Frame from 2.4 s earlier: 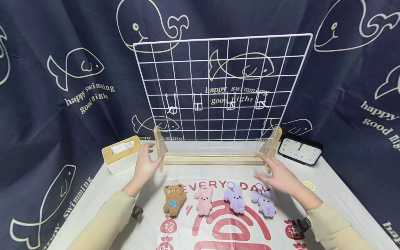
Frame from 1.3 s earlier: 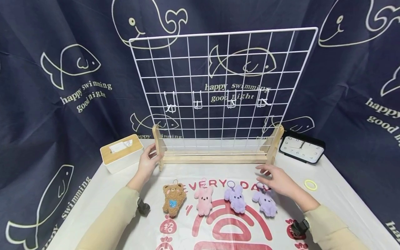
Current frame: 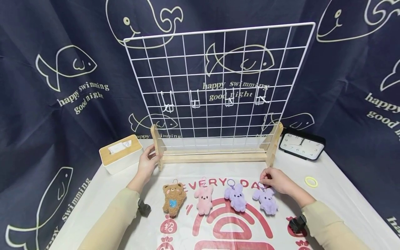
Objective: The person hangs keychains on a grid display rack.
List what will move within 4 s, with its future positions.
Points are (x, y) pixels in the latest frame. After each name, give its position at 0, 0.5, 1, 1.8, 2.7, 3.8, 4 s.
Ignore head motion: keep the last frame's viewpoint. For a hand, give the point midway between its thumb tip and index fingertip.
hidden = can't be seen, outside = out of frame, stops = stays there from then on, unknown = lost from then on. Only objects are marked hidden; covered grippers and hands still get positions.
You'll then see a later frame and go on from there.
purple plush bunny keychain: (267, 201) (267, 202) (267, 201) (264, 188) (259, 174) (258, 149) (255, 145)
right hand: (265, 182) (267, 181) (268, 178) (272, 168) (270, 157) (270, 127) (269, 125)

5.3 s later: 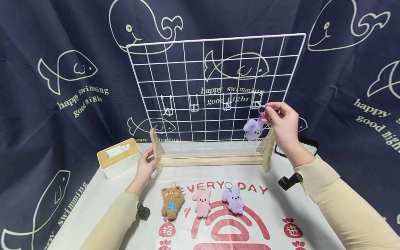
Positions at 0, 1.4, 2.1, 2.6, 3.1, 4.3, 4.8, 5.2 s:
right hand: (269, 106) (266, 106) (261, 127) (242, 156) (233, 178) (232, 186) (233, 185) (235, 184)

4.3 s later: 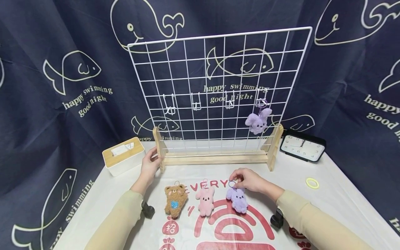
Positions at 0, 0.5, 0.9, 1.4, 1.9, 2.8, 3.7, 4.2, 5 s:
purple plush bunny keychain: (238, 200) (238, 199) (238, 199) (238, 198) (236, 193) (232, 172) (232, 162) (229, 153) (226, 137)
right hand: (236, 185) (237, 184) (239, 183) (240, 180) (240, 174) (240, 157) (241, 145) (240, 136) (238, 119)

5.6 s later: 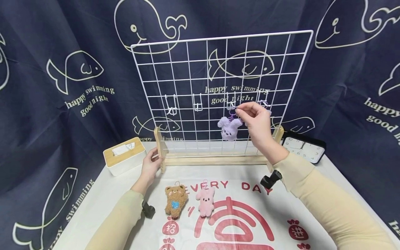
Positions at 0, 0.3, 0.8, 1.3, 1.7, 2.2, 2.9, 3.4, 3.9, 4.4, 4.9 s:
right hand: (240, 109) (240, 107) (238, 105) (240, 106) (246, 111) (236, 139) (212, 170) (210, 176) (209, 178) stops

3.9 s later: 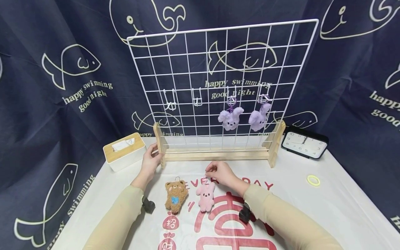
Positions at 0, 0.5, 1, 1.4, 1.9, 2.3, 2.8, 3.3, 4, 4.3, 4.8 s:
pink plush bunny keychain: (206, 197) (206, 197) (207, 197) (207, 196) (208, 195) (207, 189) (205, 179) (200, 167) (198, 156) (198, 149) (197, 141)
right hand: (210, 174) (209, 176) (209, 176) (209, 173) (208, 167) (207, 163) (206, 156) (201, 148) (201, 133) (201, 128) (200, 118)

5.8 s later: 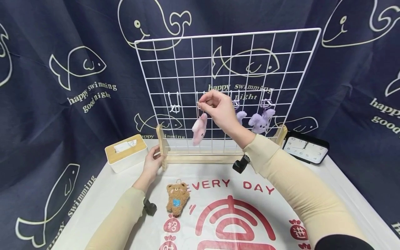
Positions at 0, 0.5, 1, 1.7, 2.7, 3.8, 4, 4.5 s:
right hand: (203, 103) (203, 102) (204, 102) (208, 101) (198, 142) (183, 176) (182, 177) (181, 180)

